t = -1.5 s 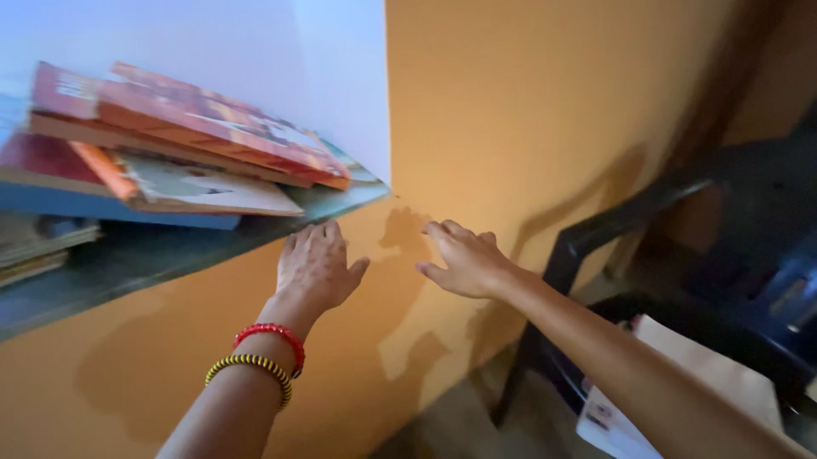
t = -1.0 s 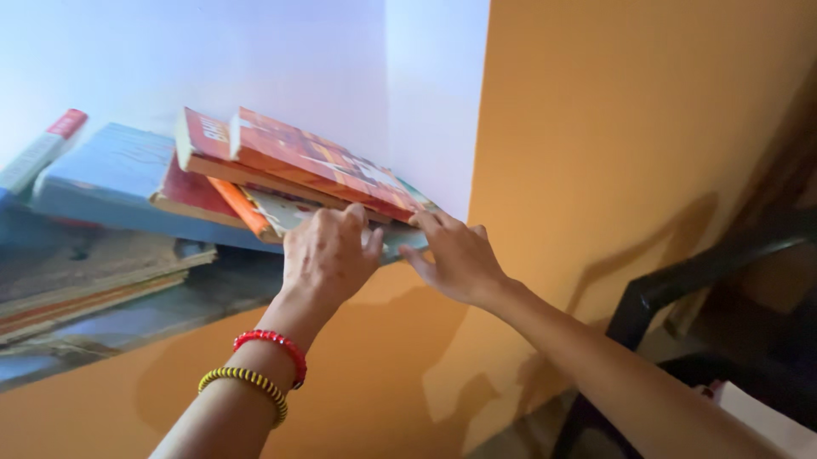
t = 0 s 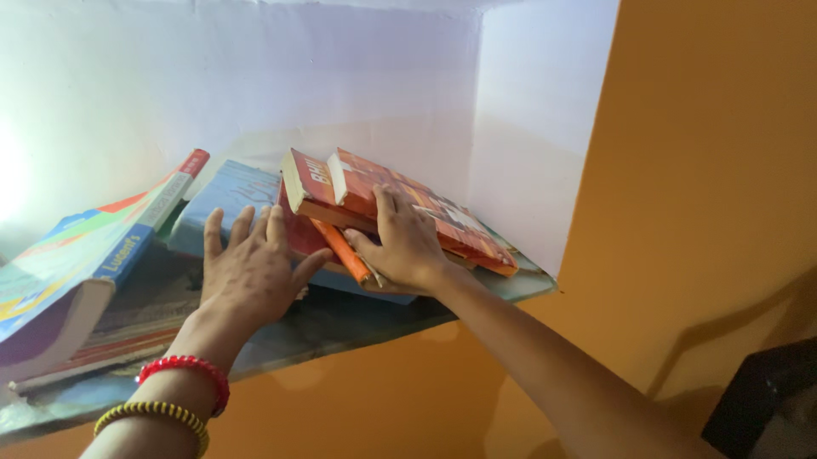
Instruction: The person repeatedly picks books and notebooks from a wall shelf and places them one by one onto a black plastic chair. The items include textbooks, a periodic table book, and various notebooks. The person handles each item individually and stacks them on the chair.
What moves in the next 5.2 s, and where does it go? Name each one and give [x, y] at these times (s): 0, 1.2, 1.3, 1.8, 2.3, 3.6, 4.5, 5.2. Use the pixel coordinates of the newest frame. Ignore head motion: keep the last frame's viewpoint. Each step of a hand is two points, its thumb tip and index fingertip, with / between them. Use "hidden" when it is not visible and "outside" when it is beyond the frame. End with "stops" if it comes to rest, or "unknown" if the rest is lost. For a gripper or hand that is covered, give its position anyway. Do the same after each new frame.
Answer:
orange wood-pattern notebook with photos: [419, 213] [424, 213] [426, 216] [427, 214] [442, 227] [599, 167] [758, 328] outside
left hand: [326, 254]/[274, 206] [332, 257]/[280, 213] [333, 258]/[282, 211] [333, 255]/[281, 209] [339, 252]/[283, 203] [486, 171]/[477, 186] [629, 287]/[618, 300] [774, 436]/[761, 422]
right hand: [351, 236]/[380, 187] [364, 230]/[379, 204] [372, 237]/[381, 205] [415, 252]/[416, 204] [450, 250]/[452, 224] [670, 135]/[668, 126] [803, 340]/[803, 332] outside

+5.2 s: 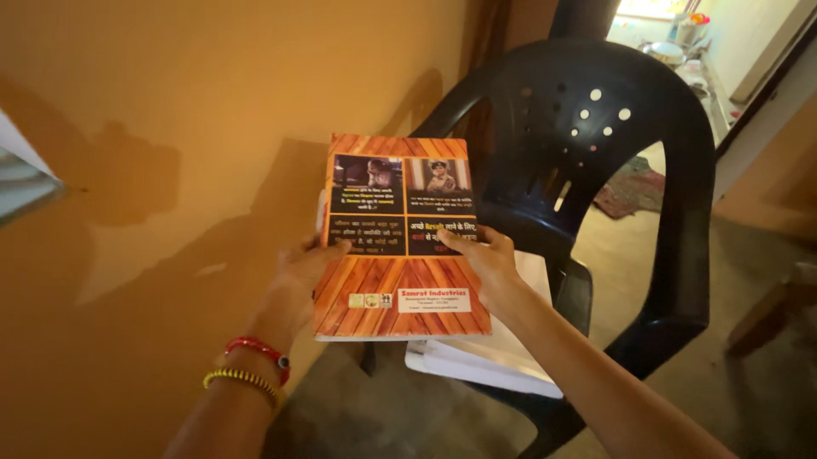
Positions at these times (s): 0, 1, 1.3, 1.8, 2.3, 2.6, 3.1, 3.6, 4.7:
orange wood-pattern notebook with photos: [401, 236] [481, 295] [476, 292] [461, 301] stops
left hand: [345, 245]/[344, 237] [435, 322]/[423, 325] [391, 282]/[355, 255] [214, 271]/[158, 239] outside outside outside outside outside
right hand: [442, 235]/[449, 231] [501, 295]/[502, 293] [460, 281]/[482, 249] [303, 266]/[316, 216] [91, 275]/[99, 212] outside outside outside outside

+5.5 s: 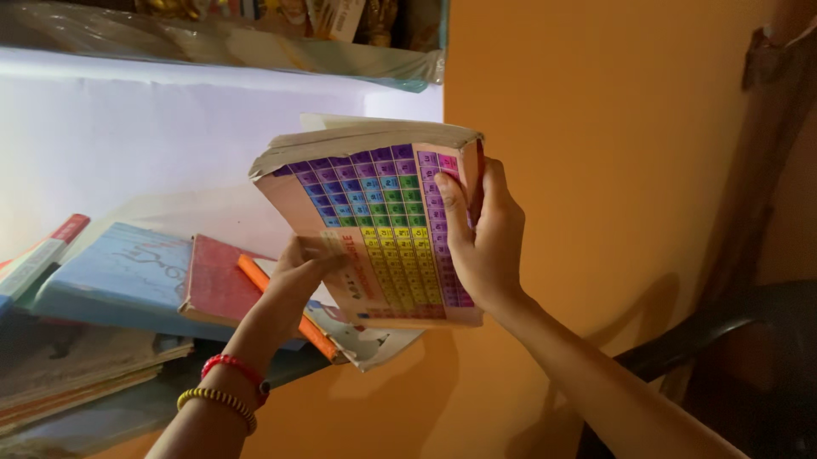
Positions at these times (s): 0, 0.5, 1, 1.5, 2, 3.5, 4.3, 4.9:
thick periodic table book: [380, 229] [428, 222] [451, 257] [535, 273] [622, 319] outside outside outside
left hand: [344, 254]/[334, 236] [378, 227]/[378, 223] [407, 242]/[407, 239] [479, 294]/[466, 272] [568, 329]/[557, 317] outside outside/[579, 431] [468, 399]/[452, 383]
right hand: [442, 180]/[459, 184] [508, 146]/[511, 158] [513, 274]/[515, 283] [582, 291]/[572, 297] [671, 336]/[657, 349] outside outside [559, 425]/[584, 403]

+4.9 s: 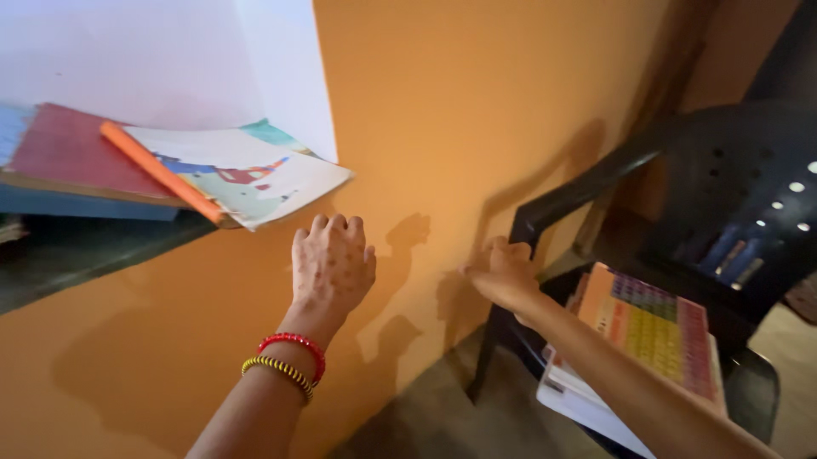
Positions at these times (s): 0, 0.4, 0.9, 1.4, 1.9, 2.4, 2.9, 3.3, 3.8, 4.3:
thin white illustrated notebook: [240, 172] [240, 172] [240, 172] [274, 186] [259, 197] [295, 156] [323, 181] [410, 189] [538, 222] [615, 280]
left hand: [368, 250]/[352, 237] [281, 213]/[260, 195] [244, 197]/[201, 170] [200, 184]/[166, 180] [205, 201]/[208, 201] [214, 165]/[222, 149] [254, 178]/[262, 171] [363, 185]/[372, 175] [512, 210]/[511, 203] [576, 248]/[571, 248]
right hand: [462, 268]/[489, 249] [361, 250]/[383, 205] [264, 249]/[259, 184] [251, 235]/[245, 211] [241, 296]/[241, 237] [329, 205]/[357, 223] [388, 192]/[395, 186] [475, 199]/[473, 189] [608, 236]/[608, 225] [675, 289]/[675, 279]

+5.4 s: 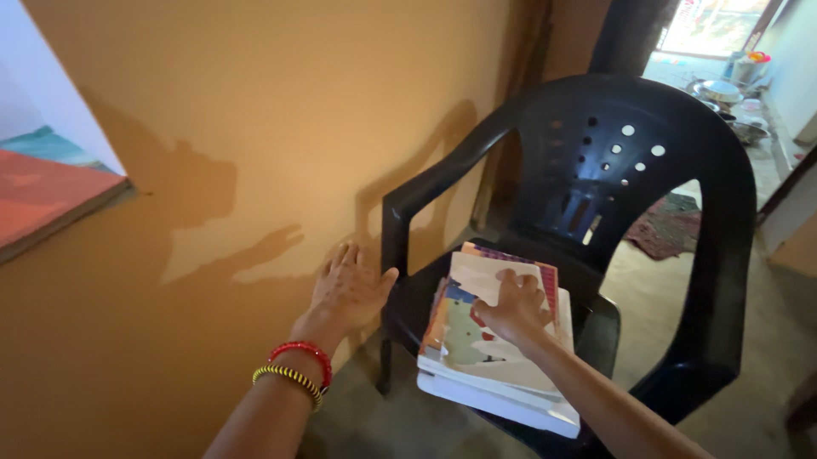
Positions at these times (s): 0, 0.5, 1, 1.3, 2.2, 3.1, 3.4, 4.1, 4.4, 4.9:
thin white illustrated notebook: [498, 325] [462, 327] stops
bright orange covered book: [49, 198] [49, 198] [49, 198] [49, 198] [74, 205] [77, 208] [75, 213] [82, 216] [97, 218] outside
left hand: [394, 272]/[359, 247] [263, 246]/[235, 205] [38, 265]/outside outside outside outside outside outside outside outside
right hand: [475, 306]/[500, 275] [393, 271]/[418, 229] [245, 266]/[266, 221] [150, 261]/[172, 213] outside outside outside outside outside outside

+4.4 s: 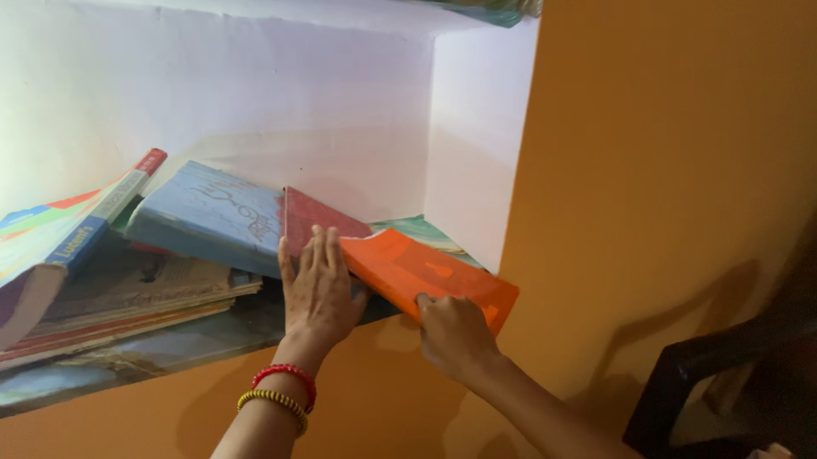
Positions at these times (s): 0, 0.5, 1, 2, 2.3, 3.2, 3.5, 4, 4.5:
bright orange covered book: [428, 277] [391, 226] [447, 257] [648, 318] [747, 371] outside outside outside outside
left hand: [364, 291]/[330, 226] [363, 220]/[325, 230] [375, 262]/[378, 265] [552, 313]/[550, 310] [635, 355]/[629, 352] outside outside outside outside/[661, 431]
right hand: [431, 323]/[428, 314] [429, 265]/[437, 250] [486, 266]/[485, 258] [684, 340]/[685, 350] [793, 400]/[788, 404] outside outside outside outside

